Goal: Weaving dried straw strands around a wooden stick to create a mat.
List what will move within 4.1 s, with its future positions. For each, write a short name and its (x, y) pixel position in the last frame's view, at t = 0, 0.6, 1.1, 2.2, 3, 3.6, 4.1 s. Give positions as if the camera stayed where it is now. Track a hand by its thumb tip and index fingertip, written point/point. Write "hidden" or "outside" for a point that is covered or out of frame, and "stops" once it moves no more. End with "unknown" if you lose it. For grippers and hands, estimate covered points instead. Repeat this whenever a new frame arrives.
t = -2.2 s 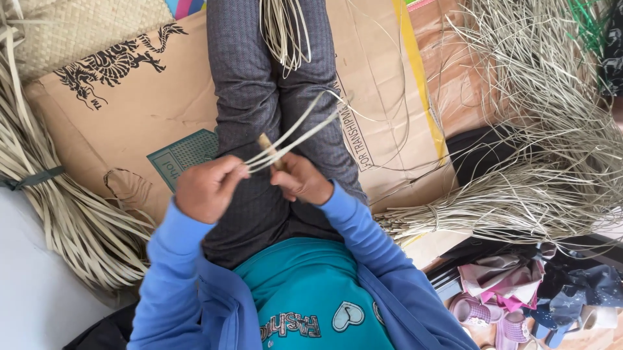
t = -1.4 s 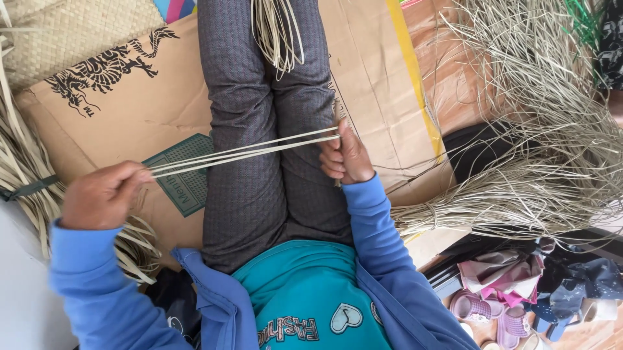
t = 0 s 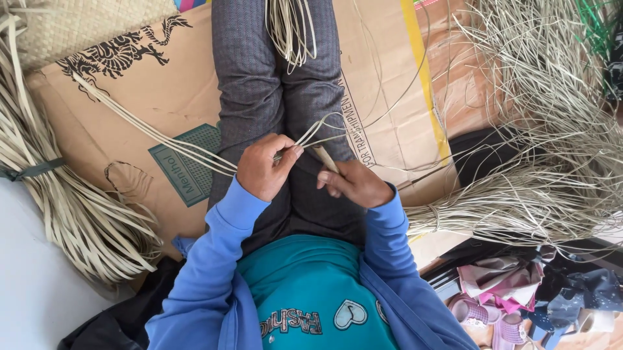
small flat wooden stick: (328, 162) (331, 146) (365, 123) (327, 159) (396, 124) (330, 158) (351, 132)
few long dried straw strands: (273, 157) (278, 172) (285, 187) (269, 177) (251, 189) (274, 178) (268, 201)
left hand: (299, 148)/(296, 152) (308, 159)/(307, 164) (311, 180)/(300, 194) (308, 174)/(294, 189) (275, 189)/(257, 205) (305, 176)/(287, 191) (292, 200)/(278, 217)
right hand: (320, 174)/(322, 184) (321, 137)/(330, 155) (353, 119)/(363, 145) (319, 147)/(311, 163) (392, 107)/(399, 130) (324, 145)/(314, 170) (342, 119)/(358, 145)

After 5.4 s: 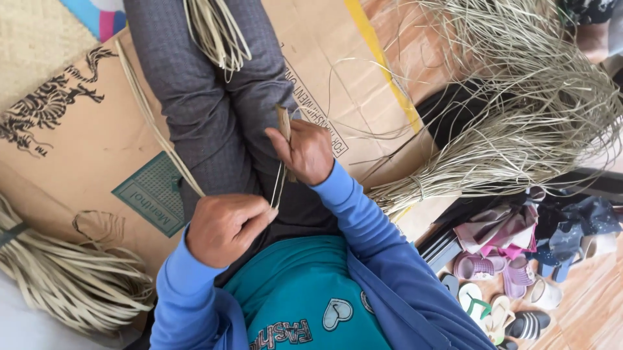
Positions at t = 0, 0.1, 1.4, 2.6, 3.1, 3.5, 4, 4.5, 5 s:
small flat wooden stick: (286, 138) (297, 122) (268, 155) (328, 119) (250, 160) (286, 152) (283, 142) (262, 151) (268, 146)
few long dried straw strands: (248, 214) (245, 228) (228, 168) (186, 161) (237, 166) (218, 167) (209, 153) (226, 155) (222, 155)
left hand: (275, 206)/(248, 231) (274, 224)/(245, 250) (238, 162)/(238, 176) (187, 159)/(187, 171) (246, 162)/(239, 179) (216, 158)/(215, 173) (207, 151)/(214, 162) (226, 155)/(229, 162) (222, 155)/(226, 159)
right hand: (270, 132)/(293, 147) (283, 117)/(304, 133) (269, 162)/(273, 160) (334, 112)/(326, 142) (252, 155)/(263, 182) (288, 141)/(299, 170) (289, 143)/(288, 159) (263, 152)/(272, 167) (269, 147)/(278, 163)

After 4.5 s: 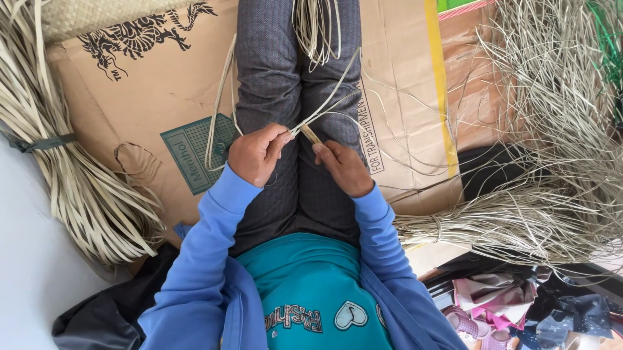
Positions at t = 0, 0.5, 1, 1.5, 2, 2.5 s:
small flat wooden stick: (315, 142) (320, 140) (346, 133) (338, 140) (332, 141) (325, 147)
few long dried straw strands: (288, 134) (284, 133) (279, 136) (291, 142) (299, 147) (295, 146)
left hand: (289, 134)/(288, 141) (284, 133)/(285, 138) (279, 137)/(280, 143) (292, 143)/(293, 147) (299, 147)/(299, 151) (294, 146)/(289, 151)
right hand: (317, 143)/(317, 160) (322, 140)/(323, 159) (345, 135)/(345, 151) (335, 142)/(336, 153) (329, 144)/(333, 157) (330, 141)/(326, 169)

